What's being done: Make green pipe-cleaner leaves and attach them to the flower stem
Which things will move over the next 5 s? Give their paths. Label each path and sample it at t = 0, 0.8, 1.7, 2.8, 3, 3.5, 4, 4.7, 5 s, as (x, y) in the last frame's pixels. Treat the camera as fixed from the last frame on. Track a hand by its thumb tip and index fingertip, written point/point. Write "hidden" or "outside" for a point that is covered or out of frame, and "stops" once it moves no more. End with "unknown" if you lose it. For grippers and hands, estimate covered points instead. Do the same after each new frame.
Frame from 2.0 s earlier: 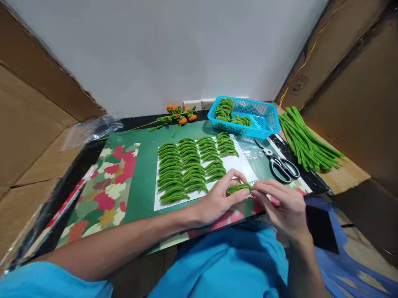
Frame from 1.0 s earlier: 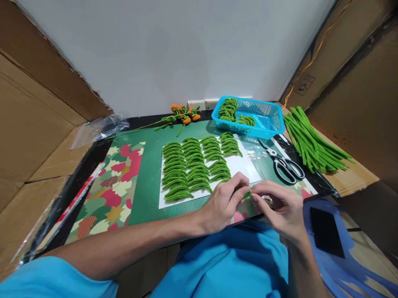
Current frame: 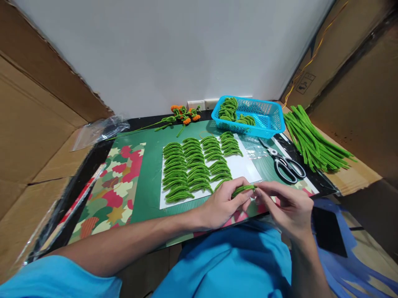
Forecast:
green pipe-cleaner leaf: (243, 190) (239, 185) (240, 184) (238, 183) (238, 184) (241, 189) (240, 186) (237, 186) (237, 189)
left hand: (257, 191)/(249, 202) (252, 186)/(250, 188) (253, 184)/(250, 188) (253, 184)/(251, 186) (255, 186)/(252, 188) (264, 202)/(255, 201) (264, 193)/(253, 194) (260, 197)/(248, 195) (259, 204)/(250, 202)
right hand: (258, 192)/(254, 187) (250, 197)/(244, 177) (255, 190)/(254, 192) (253, 194)/(257, 172) (256, 194)/(252, 177) (264, 195)/(255, 188) (263, 198)/(267, 179) (260, 195)/(248, 190) (257, 200)/(250, 203)

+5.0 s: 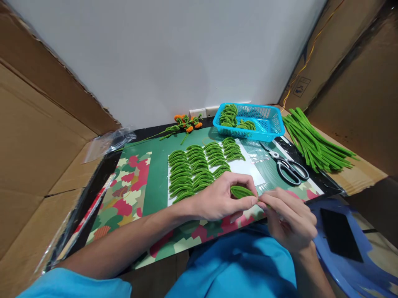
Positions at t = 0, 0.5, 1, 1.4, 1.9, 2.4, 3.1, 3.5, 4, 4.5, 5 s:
green pipe-cleaner leaf: (242, 192) (245, 195) (258, 196) (250, 193) (248, 198) (246, 202) (241, 193) stops
left hand: (264, 205)/(255, 204) (270, 205)/(260, 203) (256, 211)/(248, 212) (262, 201)/(258, 196) (257, 204)/(253, 210) (270, 194)/(258, 204) (265, 196)/(255, 204) (260, 203)/(252, 209) (269, 193)/(255, 202) (252, 205)/(247, 208) (263, 195)/(254, 199)
right hand: (262, 203)/(255, 205) (268, 200)/(262, 211) (260, 190)/(266, 211) (267, 189)/(269, 209) (259, 191)/(264, 210) (264, 196)/(261, 204) (261, 194)/(259, 203) (258, 193)/(257, 206) (262, 194)/(257, 203) (255, 192)/(253, 208) (260, 193)/(256, 202)

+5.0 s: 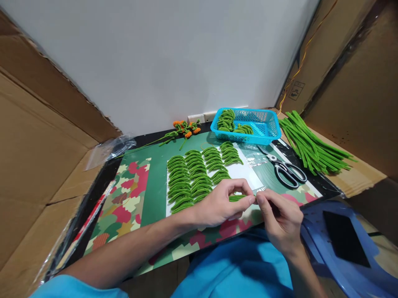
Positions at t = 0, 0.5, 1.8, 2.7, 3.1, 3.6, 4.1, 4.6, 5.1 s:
green pipe-cleaner leaf: (238, 198) (238, 193) (236, 194) (255, 191) (258, 195) (251, 198) (252, 195) (250, 172) (246, 174)
green pipe-cleaner leaf: hidden hidden hidden hidden (248, 194) (251, 195) (253, 195) (256, 195) (257, 198)
left hand: (260, 200)/(251, 203) (258, 195)/(249, 204) (259, 197)/(249, 205) (264, 198)/(261, 215) (264, 203)/(259, 227) (256, 204)/(255, 228) (258, 201)/(254, 224) (246, 178)/(246, 194) (241, 181)/(249, 179)
right hand: (258, 198)/(254, 206) (257, 194)/(252, 202) (257, 198)/(251, 204) (260, 188)/(256, 191) (260, 188)/(254, 186) (255, 197)/(250, 187) (259, 192)/(257, 182) (256, 194)/(254, 188) (260, 198)/(256, 199)

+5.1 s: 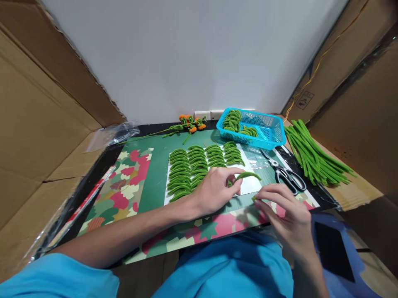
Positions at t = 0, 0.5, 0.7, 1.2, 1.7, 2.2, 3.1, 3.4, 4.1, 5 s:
green pipe-cleaner leaf: (248, 175) (249, 190) (250, 193) (249, 191) (249, 189) (248, 186) (249, 189) (250, 189) (251, 186) (253, 189)
green pipe-cleaner leaf: (257, 199) (260, 197) (259, 198) (256, 197) (257, 195) (249, 188) (251, 192) (251, 192) (252, 190) (255, 192)
left hand: (243, 181)/(250, 180) (250, 196)/(255, 201) (255, 199)/(258, 203) (253, 188)/(248, 203) (262, 193)/(254, 205) (261, 192)/(255, 202) (258, 193)/(251, 206) (259, 192)/(253, 205) (257, 186)/(251, 205) (254, 194)/(251, 209)
right hand: (260, 200)/(256, 200) (258, 198)/(253, 196) (256, 199)/(256, 195) (256, 201)/(255, 198) (258, 201)/(257, 197) (258, 198)/(255, 196) (259, 196)/(255, 200) (261, 194)/(256, 198) (261, 197)/(257, 197) (257, 196)/(257, 188)

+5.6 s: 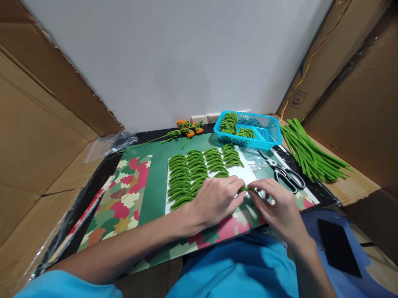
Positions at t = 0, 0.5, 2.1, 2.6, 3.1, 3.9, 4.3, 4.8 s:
green pipe-cleaner leaf: (248, 189) (234, 168) (235, 163) stops
green pipe-cleaner leaf: (249, 190) (234, 166) (234, 161) stops
short green pipe-cleaner piece: (185, 144) (185, 144) (185, 144) (185, 144) (182, 143) (257, 199) (259, 202) (253, 194)
left hand: (244, 193)/(242, 190) (261, 252)/(257, 248) unknown
right hand: (251, 191)/(248, 190) (240, 168)/(238, 170) (244, 170)/(231, 160) unknown

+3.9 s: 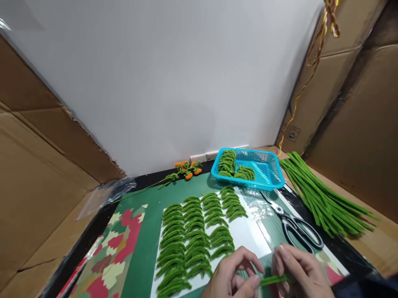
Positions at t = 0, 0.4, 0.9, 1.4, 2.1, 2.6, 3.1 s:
short green pipe-cleaner piece: (272, 281) (276, 290) (266, 271) (267, 281) (264, 278) (268, 283) (272, 279)
left hand: (263, 278)/(259, 271) (263, 286)/(265, 278) (258, 276)/(258, 268) (271, 290)/(264, 285) (269, 285)/(266, 288) (276, 293)/outside (272, 288)/(268, 296)
right hand: (278, 245)/(279, 274) (293, 285)/(287, 270) (284, 274)/(279, 268) (273, 286)/(268, 290) (268, 281)/(265, 288) (273, 286)/outside (279, 276)/(280, 288)

